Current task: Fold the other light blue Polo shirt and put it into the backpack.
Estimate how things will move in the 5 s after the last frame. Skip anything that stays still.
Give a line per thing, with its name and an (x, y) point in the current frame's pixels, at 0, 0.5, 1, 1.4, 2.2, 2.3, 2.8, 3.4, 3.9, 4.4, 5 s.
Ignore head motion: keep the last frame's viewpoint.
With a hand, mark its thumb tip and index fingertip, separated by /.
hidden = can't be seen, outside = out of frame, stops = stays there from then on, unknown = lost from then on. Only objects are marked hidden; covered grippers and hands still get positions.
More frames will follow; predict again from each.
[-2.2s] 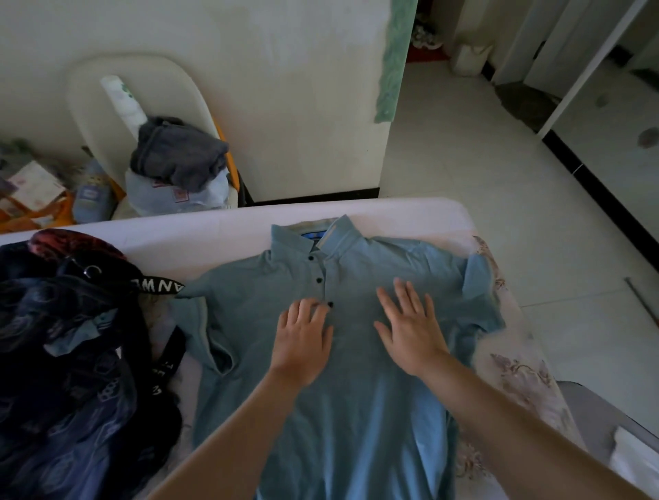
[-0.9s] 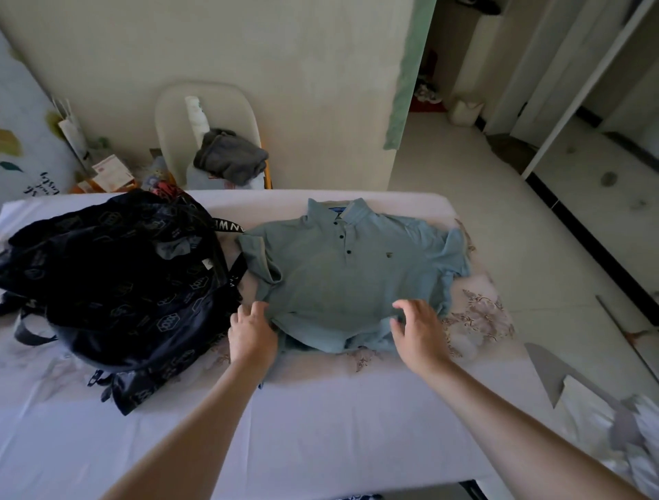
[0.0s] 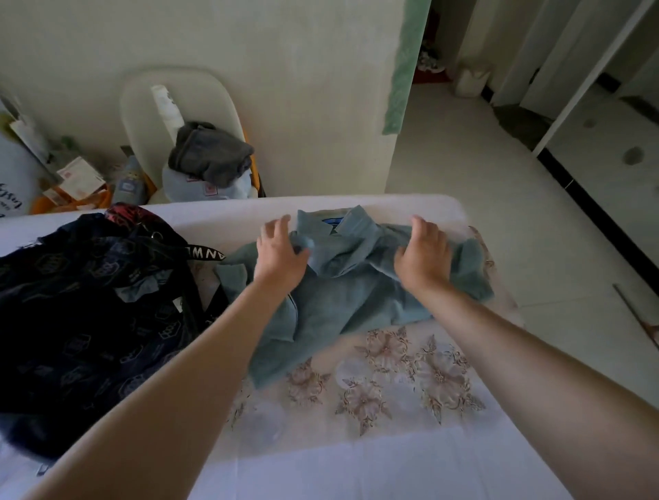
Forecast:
light blue polo shirt: (345, 283) (343, 277) (355, 367) (361, 379) (359, 379) (360, 375) (371, 358) (354, 369) (352, 364) (349, 379) (343, 395)
left hand: (304, 251)/(291, 218) (299, 333)/(308, 321) (325, 427)/(314, 433) (334, 390)/(328, 349) (291, 316)/(303, 309) (294, 305)/(305, 305) (314, 284)/(303, 291) (277, 401)/(282, 369) (236, 321)/(229, 296) (228, 457)/(227, 465) (251, 479)/(248, 445)
right hand: (404, 249)/(410, 223) (387, 316)/(374, 308) (389, 408)/(398, 406) (403, 352)/(399, 350) (413, 286)/(419, 304) (415, 308)/(398, 300) (429, 275)/(436, 279) (354, 355)/(345, 320) (335, 353)/(328, 321) (355, 458)/(351, 441) (432, 455)/(424, 435)

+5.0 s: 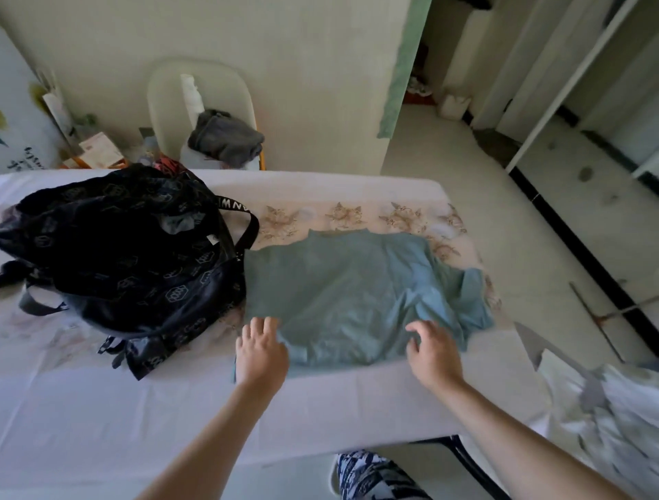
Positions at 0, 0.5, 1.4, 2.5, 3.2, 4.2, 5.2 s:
light blue polo shirt: (350, 301) (351, 306) (368, 296) (400, 278) (369, 283) (349, 300) (367, 297)
left hand: (277, 358)/(275, 334) (404, 334)/(409, 312) (450, 286)/(453, 278) (484, 263)/(495, 266) (438, 281)/(463, 271) (338, 287)/(357, 274) (387, 287)/(385, 261)
right hand: (416, 350)/(411, 334) (444, 331)/(452, 341) (481, 281)/(487, 269) (498, 297)/(506, 301) (463, 313)/(467, 305) (385, 315)/(382, 313) (409, 287)/(402, 264)

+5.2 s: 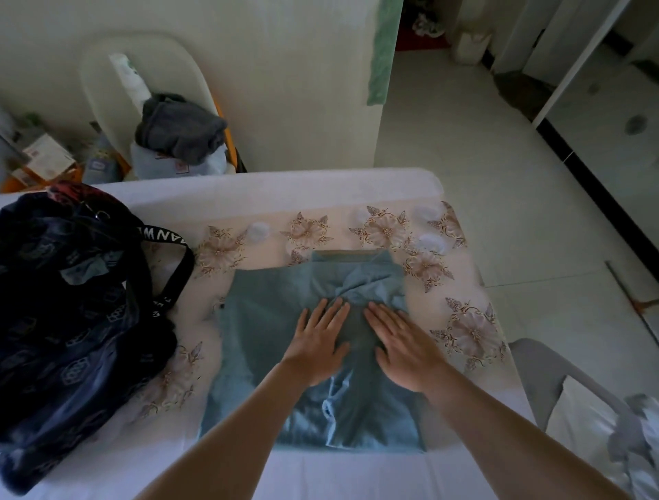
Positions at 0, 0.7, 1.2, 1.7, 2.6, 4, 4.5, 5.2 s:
light blue polo shirt: (319, 356) (341, 351) (347, 354) (342, 346) (329, 353) (311, 365) (331, 362) (336, 363)
left hand: (347, 339)/(346, 302) (262, 359)/(242, 368) (268, 352)/(275, 353) (204, 365)/(207, 353) (243, 386)/(234, 395) (203, 411)/(189, 403) (249, 407)/(249, 410) (234, 402)/(224, 380)
right hand: (374, 342)/(368, 305) (279, 321)/(239, 308) (325, 339)/(309, 322) (284, 341)/(275, 334) (266, 311)/(262, 301) (207, 340)/(190, 350) (279, 329)/(268, 342) (258, 321)/(254, 328)

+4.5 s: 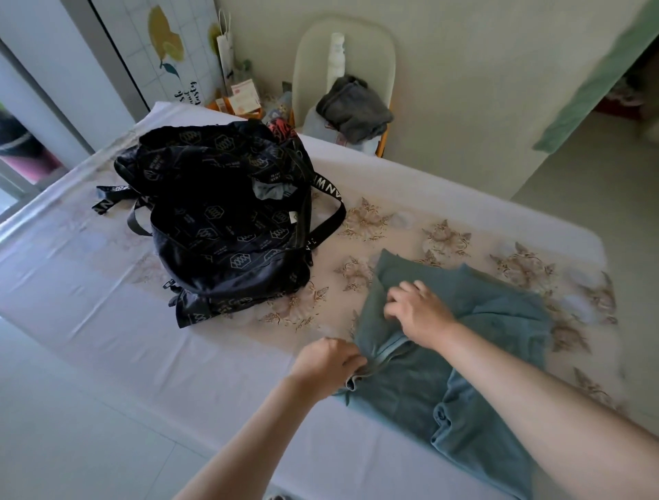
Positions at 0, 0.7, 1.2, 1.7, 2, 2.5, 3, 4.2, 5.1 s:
light blue polo shirt: (448, 361) (448, 366) (494, 380) (499, 378) (495, 380) (490, 384) (480, 372) (488, 402) (484, 383)
left hand: (363, 358)/(357, 361) (347, 347)/(344, 326) (472, 373)/(468, 359) (480, 472)/(492, 405) (429, 433)/(470, 432) (498, 348)/(505, 332) (470, 327)/(487, 298) (443, 393)/(437, 400) (471, 423)/(477, 394)
right hand: (405, 308)/(388, 315) (387, 293)/(378, 298) (519, 317)/(515, 318) (526, 409)/(534, 401) (520, 474)/(503, 438) (519, 375)/(513, 354) (501, 359)/(512, 337) (523, 445)/(530, 454) (471, 449)/(492, 394)

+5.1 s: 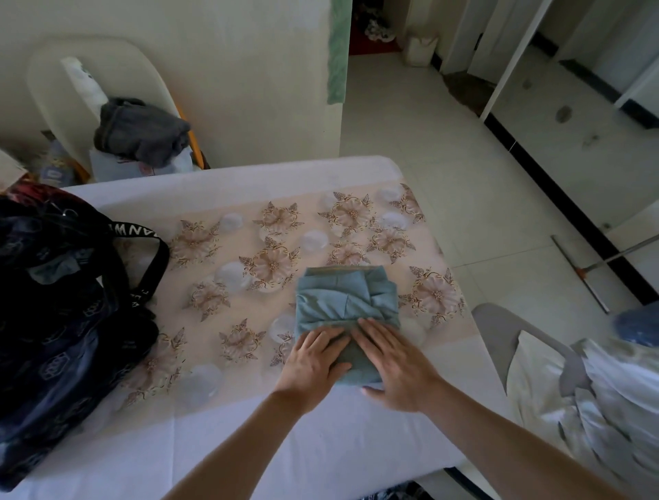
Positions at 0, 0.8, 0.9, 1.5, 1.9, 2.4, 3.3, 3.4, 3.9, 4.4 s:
light blue polo shirt: (347, 325) (357, 316) (355, 313) (349, 307) (347, 308) (179, 351) (192, 397) (195, 391) outside outside
left hand: (350, 363)/(346, 336) (342, 318)/(348, 298) (358, 333)/(359, 303) (333, 307)/(309, 280) (326, 312)/(315, 284) (168, 361)/(180, 350) (211, 443)/(203, 364) (197, 422)/(202, 358) (17, 371)/(43, 348) outside
right hand: (361, 383)/(358, 329) (386, 300)/(397, 284) (381, 297)/(389, 280) (359, 306)/(360, 287) (355, 315)/(344, 276) (246, 348)/(228, 320) (212, 420)/(219, 351) (234, 409)/(219, 350) (115, 326)/(87, 316) outside

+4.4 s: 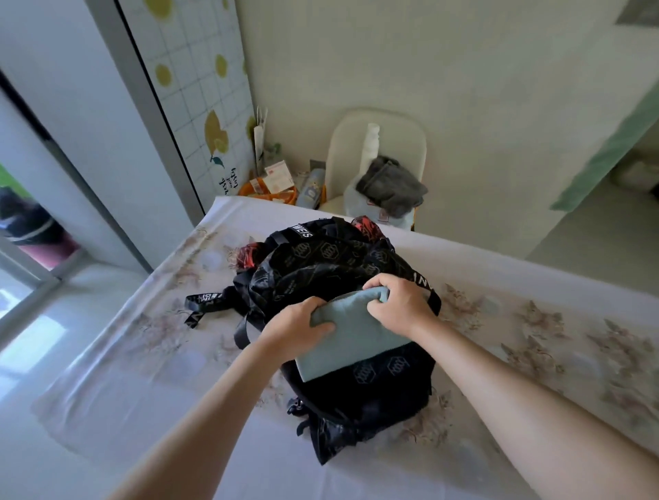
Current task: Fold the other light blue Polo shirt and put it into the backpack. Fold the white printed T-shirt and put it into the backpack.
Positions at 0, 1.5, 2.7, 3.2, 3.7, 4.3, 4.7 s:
light blue polo shirt: (352, 332) (311, 325) (391, 365) hidden hidden hidden hidden
left hand: (333, 324)/(327, 300) (289, 347)/(298, 309) outside/(641, 427) outside unknown
right hand: (378, 302)/(364, 292) (355, 344)/(326, 306) outside outside unknown

